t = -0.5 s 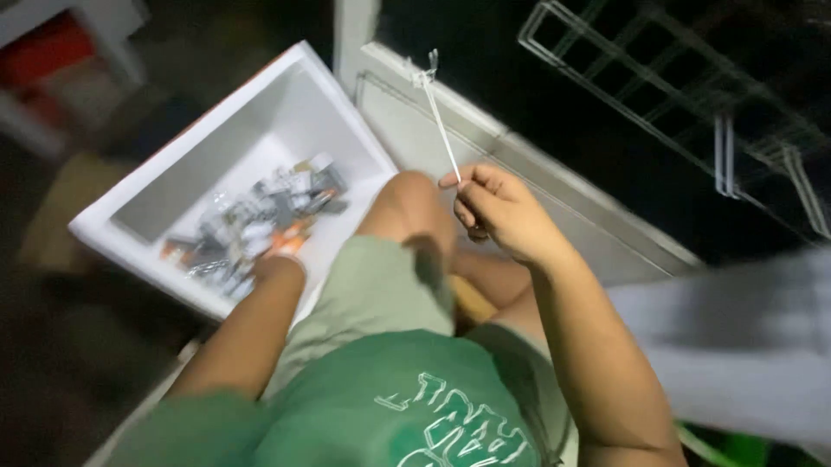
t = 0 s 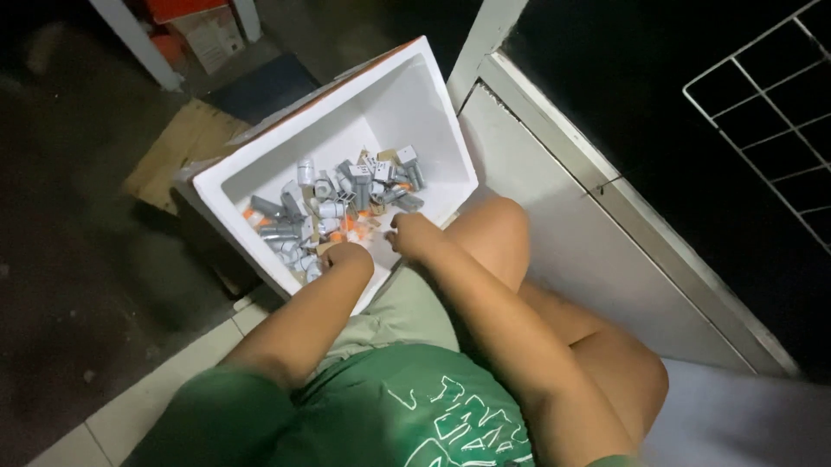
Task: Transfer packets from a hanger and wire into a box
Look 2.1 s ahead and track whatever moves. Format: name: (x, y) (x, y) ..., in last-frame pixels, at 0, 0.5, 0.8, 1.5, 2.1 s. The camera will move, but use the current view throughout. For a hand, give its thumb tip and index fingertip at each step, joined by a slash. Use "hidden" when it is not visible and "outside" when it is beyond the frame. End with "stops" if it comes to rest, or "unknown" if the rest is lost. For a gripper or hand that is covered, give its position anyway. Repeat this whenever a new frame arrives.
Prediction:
bluish-white double-wire display hook: outside outside outside outside (446, 183)
left hand: (350, 260)/(350, 257) (354, 216)/(347, 223) (618, 192)/(595, 194) outside (436, 204)/(419, 218)
right hand: (392, 235)/(396, 231) (521, 219)/(518, 210) outside/(817, 285) outside outside

